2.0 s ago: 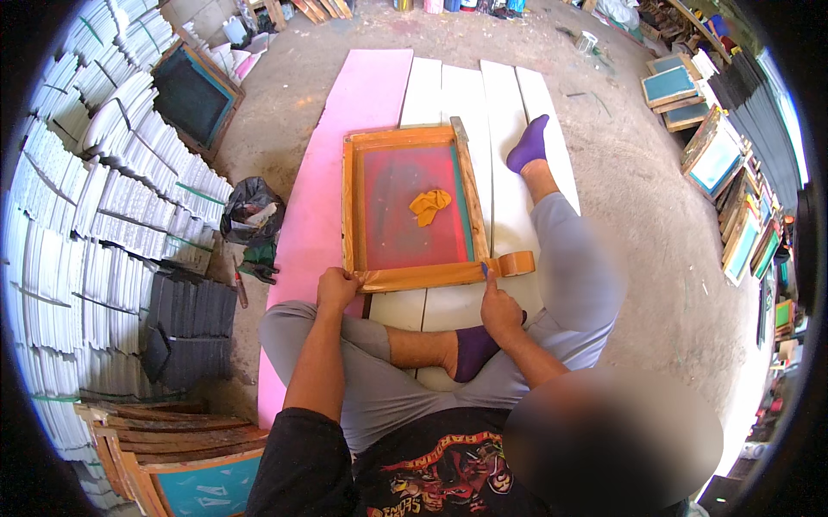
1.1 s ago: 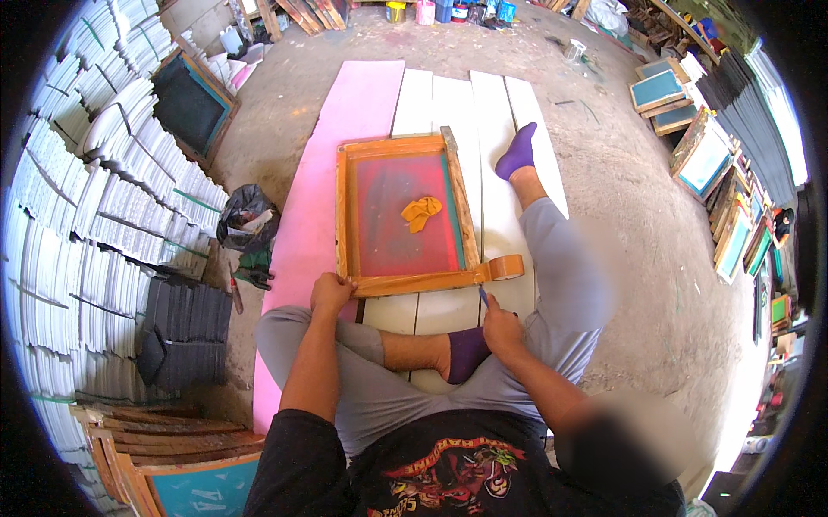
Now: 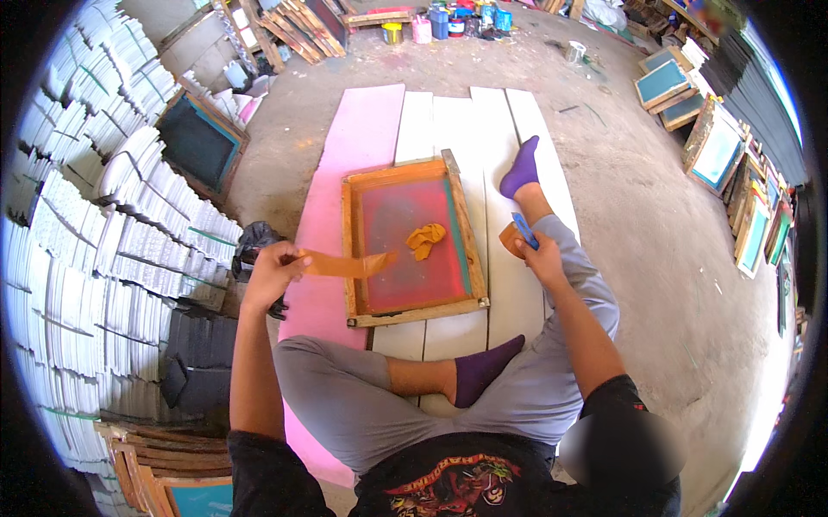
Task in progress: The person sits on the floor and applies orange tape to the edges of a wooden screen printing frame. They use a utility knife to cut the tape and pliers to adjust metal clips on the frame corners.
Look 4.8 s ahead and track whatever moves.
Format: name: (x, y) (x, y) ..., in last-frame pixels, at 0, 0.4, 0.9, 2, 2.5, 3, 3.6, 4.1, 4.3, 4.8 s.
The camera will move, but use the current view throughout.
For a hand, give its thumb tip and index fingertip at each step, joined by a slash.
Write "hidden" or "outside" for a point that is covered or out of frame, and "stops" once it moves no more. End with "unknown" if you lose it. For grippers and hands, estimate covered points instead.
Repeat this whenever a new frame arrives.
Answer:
strip of orange tape: (347, 265) (346, 250) (401, 232) (444, 228) (445, 250) (430, 281) (415, 269) (421, 278) (421, 281) (421, 271)
blue utility knife: (524, 230) (500, 249) (489, 253) (510, 280) stops
left hand: (312, 259)/(302, 265) (340, 226)/(330, 227) (388, 227)/(382, 215) (423, 286)/(427, 278) (414, 279)/(422, 275) (416, 259)/(426, 254) (415, 256)/(418, 255) stops
right hand: (520, 245)/(527, 243) (498, 258)/(509, 250) (477, 257)/(483, 244) (472, 167)/(471, 175) (476, 203)/(478, 221) (445, 259)/(438, 269) (436, 259)/(434, 267) (438, 261)/(439, 269) (435, 262)/(437, 270) (428, 271)/(434, 268)

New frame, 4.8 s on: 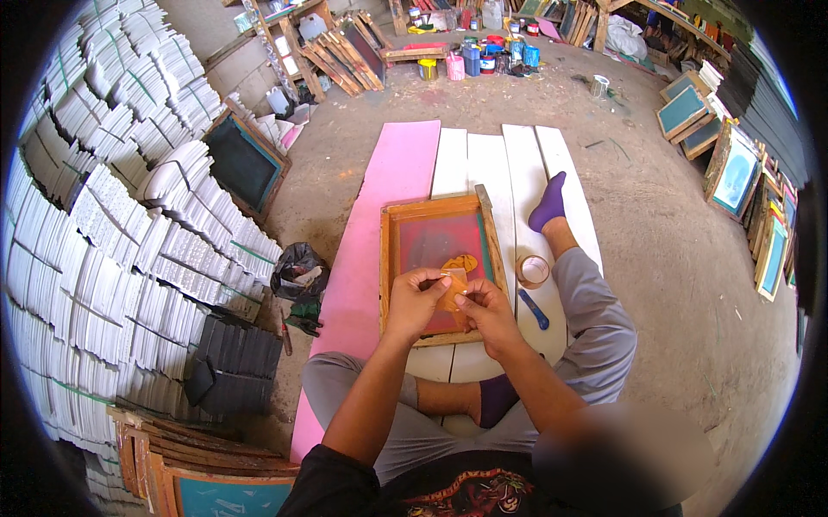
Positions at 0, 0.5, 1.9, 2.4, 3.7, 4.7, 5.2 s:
strip of orange tape: (453, 295) (457, 286) (482, 303) (453, 308) (443, 320) stops
left hand: (448, 279)/(449, 276) (448, 273)/(449, 271) (449, 333)/(448, 328) (397, 322)/(397, 322) (382, 322)/(378, 319) (388, 328)/(386, 326) (386, 331)/(383, 329)
right hand: (459, 295)/(464, 293) (471, 289)/(472, 290) (524, 275)/(521, 262) (522, 288)/(526, 286) (505, 310)/(506, 304) (508, 317)/(508, 314) (506, 316)/(505, 312)

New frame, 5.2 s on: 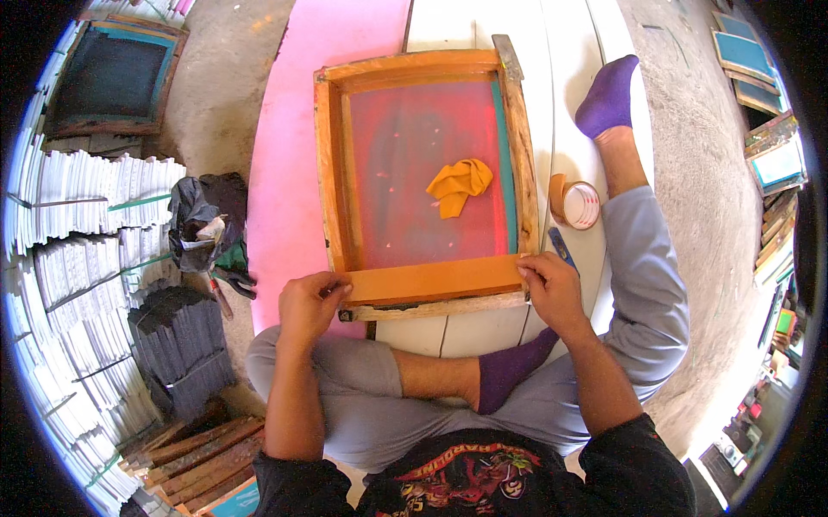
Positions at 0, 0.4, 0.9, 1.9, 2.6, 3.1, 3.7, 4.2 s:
strip of orange tape: (433, 280) (435, 287) (434, 300) (435, 303) (437, 302) (444, 292) (440, 281) (438, 276)
left hand: (345, 288)/(341, 281) (346, 297)/(344, 288) (352, 308)/(352, 298) (354, 307)/(357, 301) (350, 305)/(350, 305) (372, 309)/(354, 280) (372, 307)/(370, 278) (369, 303)/(369, 279)
right hand: (528, 269)/(525, 261) (529, 278)/(525, 271) (527, 290)/(518, 283) (533, 298)/(518, 288) (531, 293)/(518, 288) (515, 308)/(519, 269) (518, 287)/(506, 268) (518, 280)/(502, 259)

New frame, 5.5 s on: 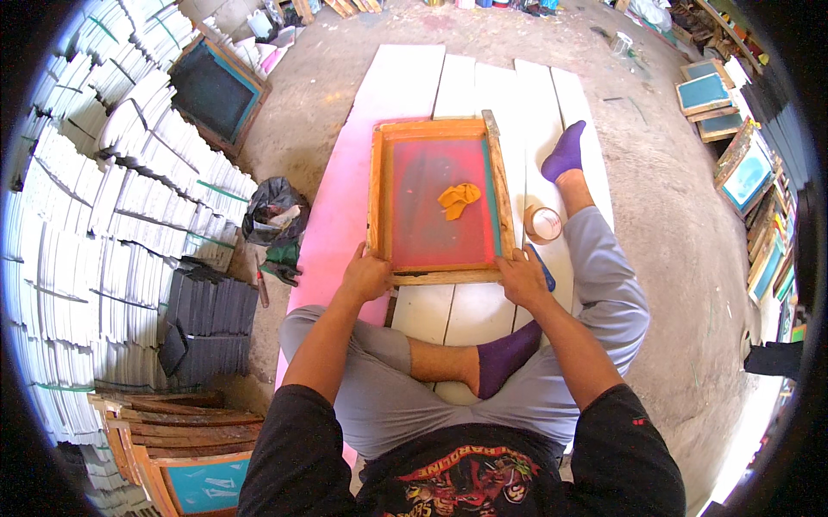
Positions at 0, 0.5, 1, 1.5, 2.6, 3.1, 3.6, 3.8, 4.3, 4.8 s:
left hand: (389, 285)/(383, 274) (383, 275)/(383, 269) (378, 275)/(382, 269) (373, 279)/(378, 275) (379, 289)/(378, 282) (381, 295)/(379, 278) (382, 298)/(380, 275) (378, 297)/(376, 278) (387, 293)/(378, 279) (378, 301)/(368, 280)
right hand: (506, 280)/(500, 266) (507, 274)/(505, 260) (504, 270)/(507, 266) (509, 272)/(505, 268) (514, 290)/(507, 270) (518, 292)/(508, 268) (516, 290)/(510, 270) (508, 289)/(503, 270) (465, 295)/(464, 273) (406, 295)/(398, 275)

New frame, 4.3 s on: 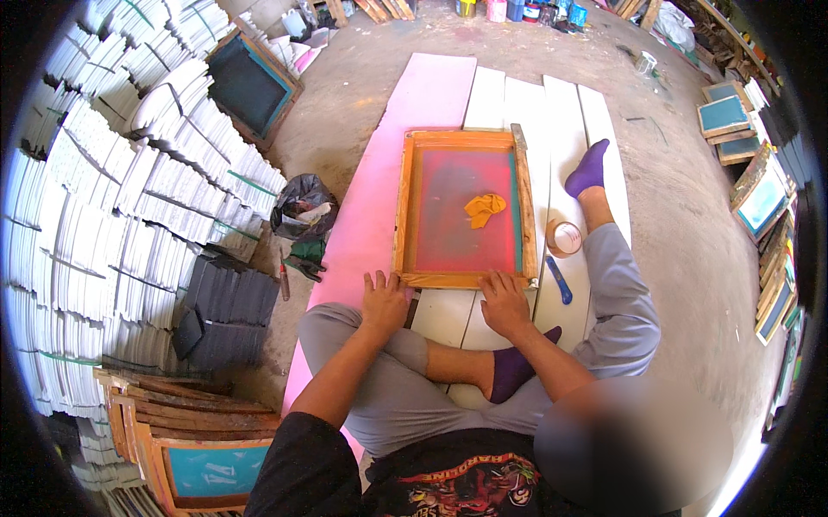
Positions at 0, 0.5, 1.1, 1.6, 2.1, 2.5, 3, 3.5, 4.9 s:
black pliers: (304, 266) (304, 266) (310, 267) (302, 283) (373, 262) (444, 278) (437, 301) (436, 299) (427, 288)
left hand: (408, 294)/(400, 281) (398, 301)/(391, 280) (325, 276)/(318, 286) (306, 273)/(306, 283) (388, 277)/(395, 290) (442, 307)/(436, 309) (416, 289)/(405, 288) (417, 290)/(407, 285) (408, 285)/(409, 285)
right hand: (483, 301)/(484, 280) (427, 297)/(420, 277) (356, 287)/(344, 271) (426, 293)/(417, 279) (420, 271)/(424, 269) (442, 286)/(446, 290) (439, 306)/(452, 313) (437, 306)/(453, 309) (427, 297)/(441, 297)

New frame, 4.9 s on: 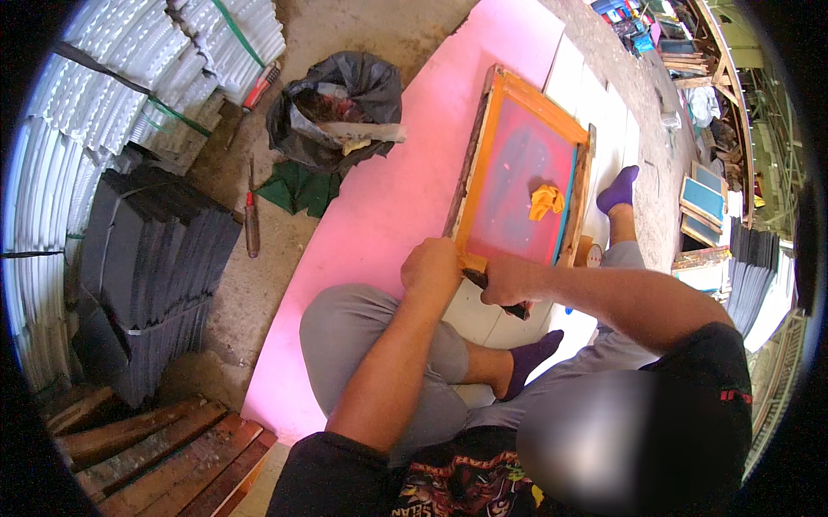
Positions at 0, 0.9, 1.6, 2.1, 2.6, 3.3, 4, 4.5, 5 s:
black pliers: (494, 290) (476, 296) (407, 179) (395, 186) (471, 301) (527, 332) (547, 348) stops
left hand: (447, 264)/(442, 261) (449, 269)/(435, 254) (355, 123)/(368, 127) (338, 112)/(331, 120) (383, 196)/(377, 168) (451, 303)/(459, 252) (478, 311)/(496, 264) (481, 306)/(499, 260) (476, 307)/(493, 265)
right hand: (487, 297)/(496, 297) (473, 308)/(482, 298) (380, 186)/(380, 181) (361, 187)/(349, 186) (442, 298)/(445, 270) (480, 316)/(498, 291) (492, 293)/(516, 262) (500, 303)/(525, 275) (509, 297)/(536, 273)

